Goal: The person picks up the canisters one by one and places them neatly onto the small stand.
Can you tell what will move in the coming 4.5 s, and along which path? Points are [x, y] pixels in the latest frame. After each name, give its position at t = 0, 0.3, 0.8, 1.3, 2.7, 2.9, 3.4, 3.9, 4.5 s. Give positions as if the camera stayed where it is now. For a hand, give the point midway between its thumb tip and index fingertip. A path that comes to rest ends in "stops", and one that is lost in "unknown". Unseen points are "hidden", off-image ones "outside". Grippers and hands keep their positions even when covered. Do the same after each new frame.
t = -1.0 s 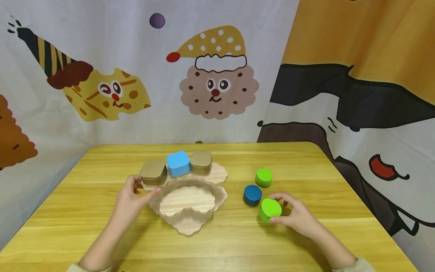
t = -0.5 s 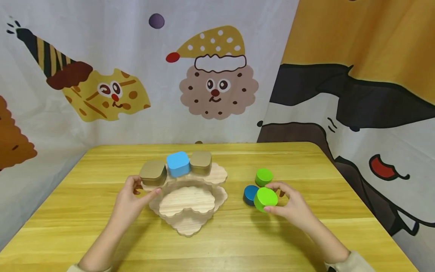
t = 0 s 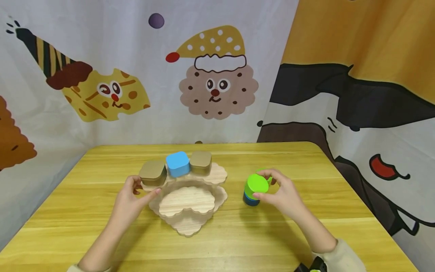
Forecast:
round green canister: [256, 186] [250, 179] [240, 170] [230, 166] [220, 167] stops
right hand: [256, 186] [251, 178] [238, 169] [229, 164] [218, 164] [219, 164] [235, 165] [256, 171] [264, 171]

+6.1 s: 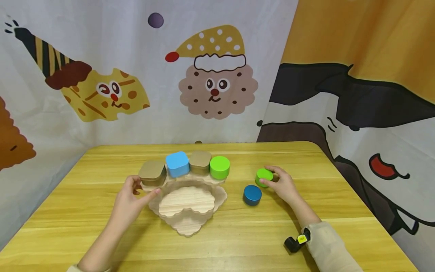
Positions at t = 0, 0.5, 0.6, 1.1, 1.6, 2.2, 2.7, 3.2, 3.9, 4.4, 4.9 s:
round green canister: [264, 178] [266, 176] [266, 176] [264, 172] [261, 170] [256, 172] [244, 181] [218, 191] [189, 197] [179, 198] [174, 199]
right hand: [264, 174] [266, 171] [265, 171] [263, 169] [260, 168] [256, 170] [242, 180] [215, 191] [184, 198] [174, 198] [169, 200]

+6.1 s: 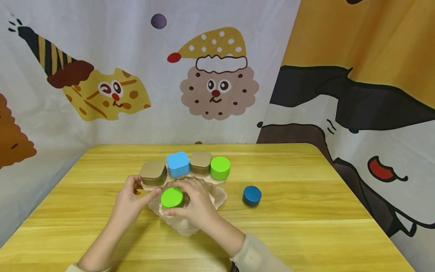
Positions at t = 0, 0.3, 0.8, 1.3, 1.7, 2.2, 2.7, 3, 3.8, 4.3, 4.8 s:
round dark blue metallic canister: [251, 196] [251, 196] [251, 196] [251, 196] [251, 196] [251, 196] [252, 196] [252, 196] [253, 196] [249, 197] [240, 198]
right hand: [168, 200] [175, 201] [204, 202] [231, 199] [247, 195] [253, 193] [253, 194] [253, 195] [252, 194] [249, 195] [240, 198]

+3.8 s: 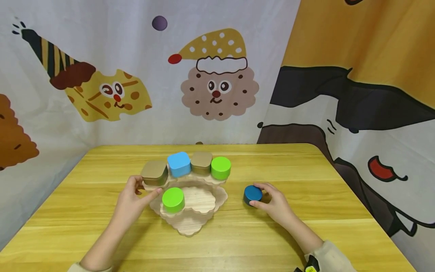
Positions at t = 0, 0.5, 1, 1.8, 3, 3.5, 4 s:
round dark blue metallic canister: [253, 196] [250, 196] [241, 198] [219, 199] [200, 199] stops
right hand: [253, 194] [250, 195] [241, 198] [217, 200] [198, 199] stops

